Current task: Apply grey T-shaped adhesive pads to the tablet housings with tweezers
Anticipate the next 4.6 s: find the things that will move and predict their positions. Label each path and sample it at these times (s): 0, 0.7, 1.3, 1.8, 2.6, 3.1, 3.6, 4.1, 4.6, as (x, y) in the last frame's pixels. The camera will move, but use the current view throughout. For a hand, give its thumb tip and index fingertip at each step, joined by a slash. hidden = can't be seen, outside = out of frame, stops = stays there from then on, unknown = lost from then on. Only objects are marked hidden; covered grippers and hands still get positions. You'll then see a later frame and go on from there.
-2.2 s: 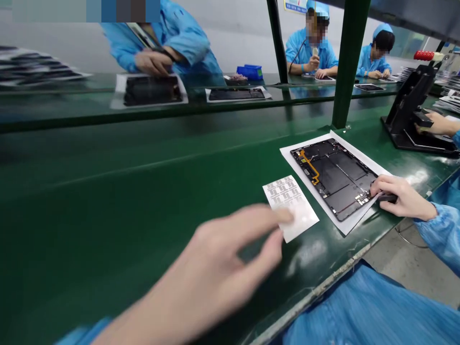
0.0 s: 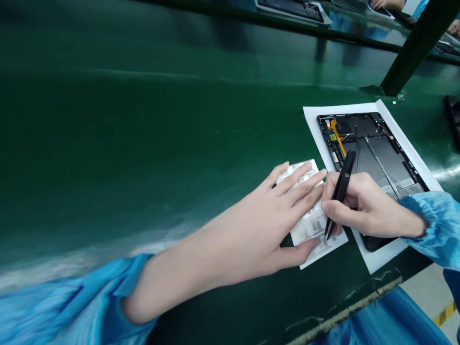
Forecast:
black tweezers: (340, 194) (351, 194) (435, 227) (430, 237) (428, 240) (429, 239) (432, 241) (426, 241) (420, 234)
grey T-shaped adhesive pad: (324, 242) (347, 255) (400, 262) (370, 234) (368, 235) (368, 234) (365, 233) (362, 233) (371, 235)
left hand: (317, 236)/(331, 186) (310, 235)/(337, 188) (357, 287)/(364, 265) (360, 276)/(360, 255) (358, 271)/(358, 256) (352, 268)/(362, 250) (343, 260)/(358, 250) (333, 261)/(355, 254) (330, 240)/(360, 235)
right hand: (322, 212)/(338, 224) (320, 214)/(332, 207) (421, 218)/(406, 240) (394, 221)/(404, 243) (392, 223)/(402, 246) (390, 224)/(402, 247) (393, 227)/(402, 242) (378, 229)/(393, 249) (385, 222)/(400, 252)

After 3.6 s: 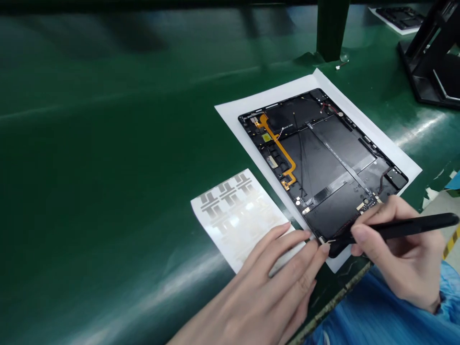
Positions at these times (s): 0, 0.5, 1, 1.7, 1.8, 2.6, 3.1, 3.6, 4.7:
black tweezers: (397, 229) (390, 231) (385, 221) (395, 235) (405, 252) (396, 248) (380, 217) (377, 219) (383, 207)
grey T-shaped adhesive pad: (324, 241) (323, 240) (331, 242) (332, 241) (331, 242) (331, 242) (330, 242) (326, 242) (339, 245)
left hand: (304, 281)/(325, 258) (297, 283)/(325, 262) (288, 261)/(322, 242) (289, 261)/(327, 246) (288, 263)/(326, 246) (286, 268)/(329, 244) (277, 275)/(328, 249) (284, 277)/(330, 245) (325, 222)/(337, 159)
right hand: (352, 225)/(364, 240) (336, 232)/(356, 251) (344, 221)/(367, 249) (343, 233)/(362, 255) (341, 245)/(359, 260) (341, 251)/(358, 260) (345, 233)/(351, 234) (344, 236)/(351, 236) (356, 217)/(357, 229)

